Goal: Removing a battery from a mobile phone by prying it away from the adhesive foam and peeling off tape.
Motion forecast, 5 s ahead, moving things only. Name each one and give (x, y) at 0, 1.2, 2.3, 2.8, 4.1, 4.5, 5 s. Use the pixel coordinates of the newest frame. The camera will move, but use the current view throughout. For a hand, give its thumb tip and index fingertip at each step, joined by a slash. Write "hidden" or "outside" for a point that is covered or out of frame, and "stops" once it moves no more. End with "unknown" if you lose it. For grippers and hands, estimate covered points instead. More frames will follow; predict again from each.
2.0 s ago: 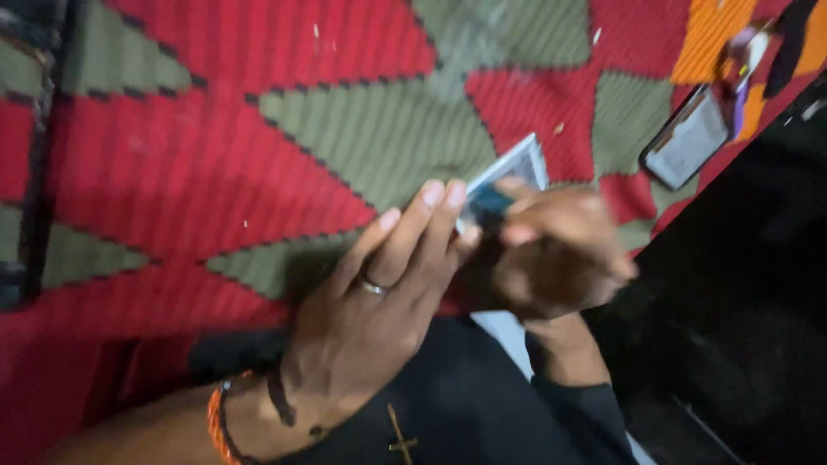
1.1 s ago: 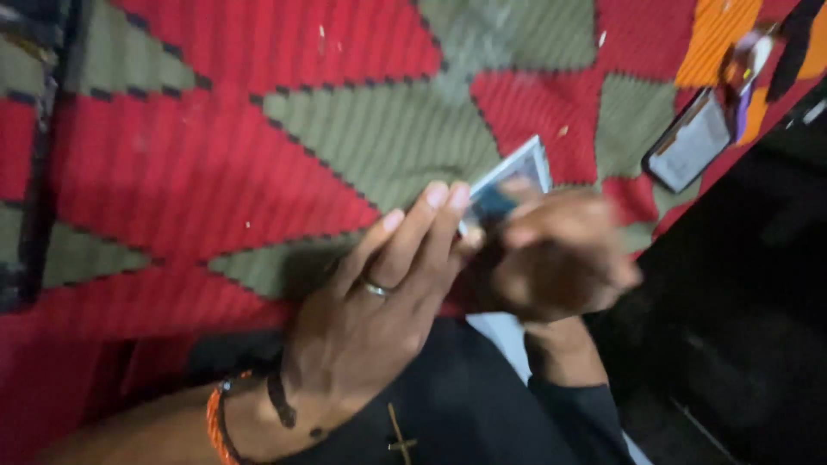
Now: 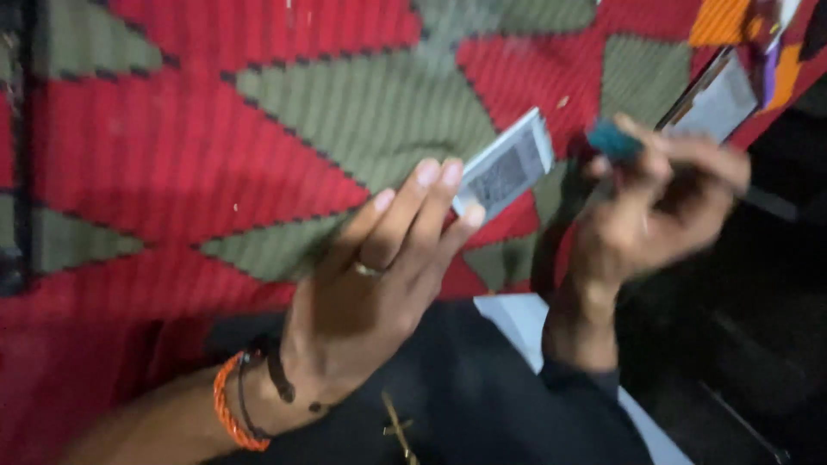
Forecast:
silver phone battery: (503, 168) (570, 190) (553, 195) (544, 191) (595, 187) (468, 126) (270, 137)
teal-handled screwdriver: (685, 168) (635, 236) (650, 238) (629, 235) (646, 262) (646, 267) (636, 261)
left hand: (463, 229)/(480, 202) (504, 221)/(527, 209) (506, 266)/(502, 239) (488, 277)/(492, 238) (528, 221)/(545, 185) (414, 201)/(388, 143) (199, 233)/(156, 146)
right hand: (657, 149)/(660, 153) (617, 227)/(610, 214) (625, 216)/(620, 204) (608, 217)/(597, 203) (637, 258)/(620, 245) (648, 267)/(615, 252) (638, 255)/(598, 250)

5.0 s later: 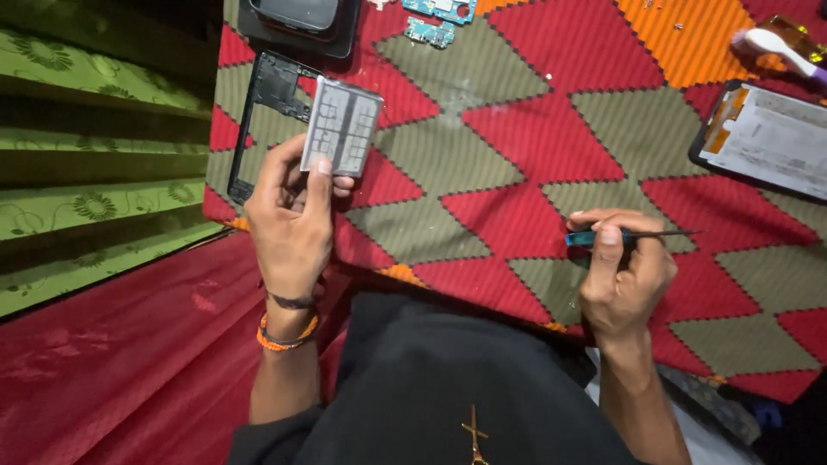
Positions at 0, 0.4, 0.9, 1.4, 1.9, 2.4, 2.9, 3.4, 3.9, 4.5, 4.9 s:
silver phone battery: (342, 128) (410, 172) (515, 274) (516, 279) (519, 257) (516, 237) (471, 214) (385, 121) stops
teal-handled screwdriver: (629, 236) (645, 244) (638, 293) (644, 315) (626, 273) (605, 244) (553, 233) (596, 232) (599, 222) (603, 209) (603, 209)
left hand: (320, 161)/(315, 132) (387, 195)/(384, 168) (491, 255)/(495, 249) (500, 255)/(507, 253) (500, 262)/(507, 243) (488, 257)/(500, 229) (484, 234)/(438, 178) (402, 147)/(340, 97) (464, 213)/(445, 226) (545, 259)/(591, 206) (531, 262)/(538, 258)
right hand: (613, 223)/(598, 234) (630, 240)/(606, 240) (556, 294)/(591, 268) (575, 302)/(587, 292) (570, 262)/(577, 250) (549, 246)/(570, 222) (510, 228)/(522, 215) (563, 216)/(563, 212) (609, 207)/(598, 175) (595, 249)/(621, 162) (767, 126)/(815, 36)

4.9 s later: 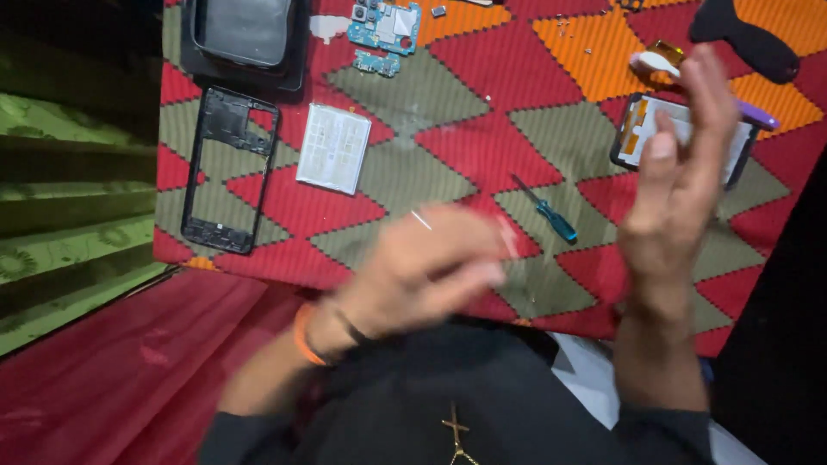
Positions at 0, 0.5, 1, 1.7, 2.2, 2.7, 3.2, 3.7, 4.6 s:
small blue circuit board: (376, 62) (376, 62) (390, 65) (385, 92) (502, 125) (543, 152) (536, 158) (537, 159) (542, 164)
left hand: (496, 267)/(501, 263) (384, 56)/(408, 14) (378, 60)/(393, 54) (388, 108)/(401, 67) (509, 149)/(509, 110) (541, 140)/(541, 121) (538, 155)/(536, 121) stops
right hand: (666, 135)/(689, 63) (649, 117)/(650, 97) (643, 123)/(634, 107) (616, 131)/(598, 126) (578, 154)/(576, 127) (552, 160)/(556, 138) (558, 156)/(564, 146) (560, 160)/(564, 145) (558, 171)/(567, 158)

